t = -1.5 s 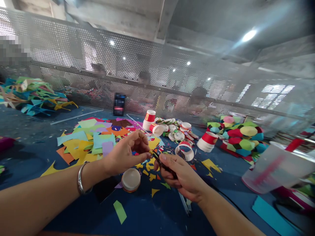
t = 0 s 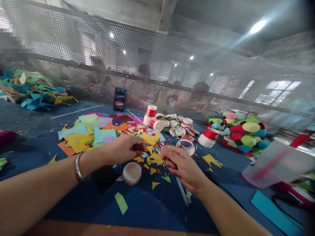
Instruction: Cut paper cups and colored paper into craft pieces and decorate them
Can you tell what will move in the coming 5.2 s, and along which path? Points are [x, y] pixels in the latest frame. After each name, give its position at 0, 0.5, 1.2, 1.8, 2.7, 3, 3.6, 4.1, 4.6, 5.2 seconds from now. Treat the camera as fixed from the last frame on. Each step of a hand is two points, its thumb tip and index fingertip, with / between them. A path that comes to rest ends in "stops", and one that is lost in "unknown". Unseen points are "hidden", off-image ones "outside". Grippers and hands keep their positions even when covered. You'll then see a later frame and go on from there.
small yellow paper piece: hidden hidden [151, 143] [152, 143] [155, 148] [155, 149] [154, 149] [150, 156] hidden hidden
left hand: [141, 155]/[144, 153] [147, 168]/[148, 166] [151, 141]/[147, 142] [154, 144]/[150, 143] [157, 150]/[149, 147] [157, 151]/[150, 148] [156, 152]/[148, 149] [147, 160]/[149, 155] [153, 172]/[155, 173] [135, 151]/[140, 152]

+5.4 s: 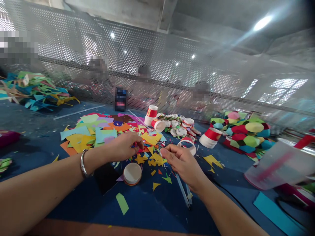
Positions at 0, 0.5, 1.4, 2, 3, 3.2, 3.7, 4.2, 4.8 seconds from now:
dark red-handled scissors: [164, 155] [165, 153] [168, 156] [169, 160] [169, 168] stops
paper cup base with yellow disc: [132, 174] [132, 174] [132, 174] [134, 177] [139, 178] [145, 177] [147, 174] [150, 163] [140, 182]
left hand: [137, 150]/[142, 152] [154, 157]/[153, 158] [144, 161]/[141, 155] [142, 193]/[138, 173] [138, 196]/[138, 172] [146, 197]/[142, 171] [150, 190]/[149, 168] [149, 179]/[152, 159] [133, 198]/[148, 164]
right hand: [161, 149]/[166, 160] [162, 148]/[167, 158] [160, 154]/[168, 161] [162, 158]/[166, 159] [192, 159]/[192, 160] [198, 162]/[198, 161] [194, 166]/[193, 162] [196, 170]/[192, 161] [199, 173]/[192, 160]

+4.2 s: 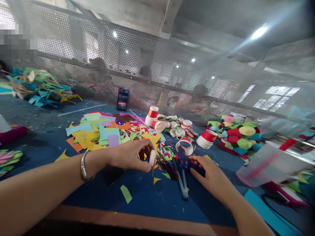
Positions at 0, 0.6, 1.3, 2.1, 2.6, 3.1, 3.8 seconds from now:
paper cup base with yellow disc: [152, 159] [142, 176] [150, 176] stops
blue hot glue gun: [185, 163] [186, 162] [197, 163] [187, 173] stops
left hand: [152, 172]/[153, 156] [136, 188]/[150, 160] [145, 185]/[146, 172] [145, 185]/[156, 159] stops
right hand: [192, 168]/[189, 159] [195, 170]/[189, 159] [197, 170]/[198, 163] [183, 186]/[181, 171] [183, 183]/[180, 173] [182, 183]/[178, 176] [184, 182]/[179, 177]

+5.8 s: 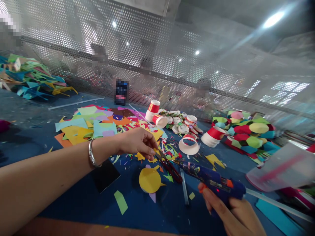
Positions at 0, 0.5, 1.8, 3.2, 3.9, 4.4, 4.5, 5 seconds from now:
blue hot glue gun: [217, 182] [217, 183] [216, 183] [206, 186] [201, 191] stops
small yellow paper piece: [157, 152] [159, 167] [158, 167] hidden hidden hidden hidden hidden
left hand: [158, 156]/[157, 150] [159, 169]/[160, 169] [159, 166]/[161, 162] [151, 155]/[154, 152] [151, 153]/[154, 148] [153, 154]/[153, 150] [152, 153]/[153, 150] [157, 158]/[156, 154]
right hand: [206, 192]/[207, 206] [205, 196]/[202, 203] [205, 196]/[204, 204] [201, 198]/[194, 195] [199, 203]/[191, 196] [201, 208]/[191, 198] unknown

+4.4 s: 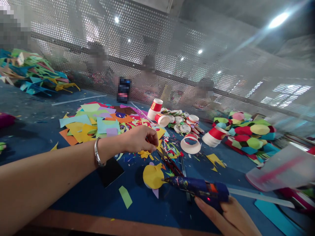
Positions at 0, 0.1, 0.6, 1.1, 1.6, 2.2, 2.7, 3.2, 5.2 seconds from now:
blue hot glue gun: [203, 188] [203, 188] [203, 186] [203, 186] [206, 188] [220, 185] [224, 187] [224, 187] hidden
small yellow paper piece: [158, 149] [158, 149] [161, 151] [159, 166] [158, 167] [164, 173] [166, 176] hidden hidden
left hand: [156, 151]/[156, 148] [156, 151]/[156, 148] [160, 156]/[160, 152] [159, 169]/[157, 164] [159, 172]/[157, 163] [164, 175]/[165, 172] [165, 177]/[168, 177] [166, 176]/[165, 172] [155, 156]/[157, 153]

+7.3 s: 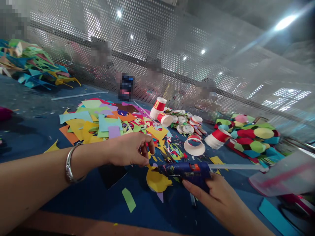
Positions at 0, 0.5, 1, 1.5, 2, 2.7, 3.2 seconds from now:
blue hot glue gun: [187, 171] [186, 170] [186, 170] [186, 170] [191, 168] [201, 172] [202, 173]
left hand: [148, 165]/[153, 155] [150, 166]/[153, 154] [150, 167]/[153, 155] [150, 166]/[153, 154] [151, 168]/[153, 155] [154, 168]/[156, 156] [152, 149]/[151, 146]
right hand: [184, 181]/[181, 184] [184, 181]/[185, 188] [184, 180]/[181, 185] [184, 180]/[176, 178] [186, 177]/[184, 185] [194, 181]/[196, 196] [194, 183]/[195, 196]

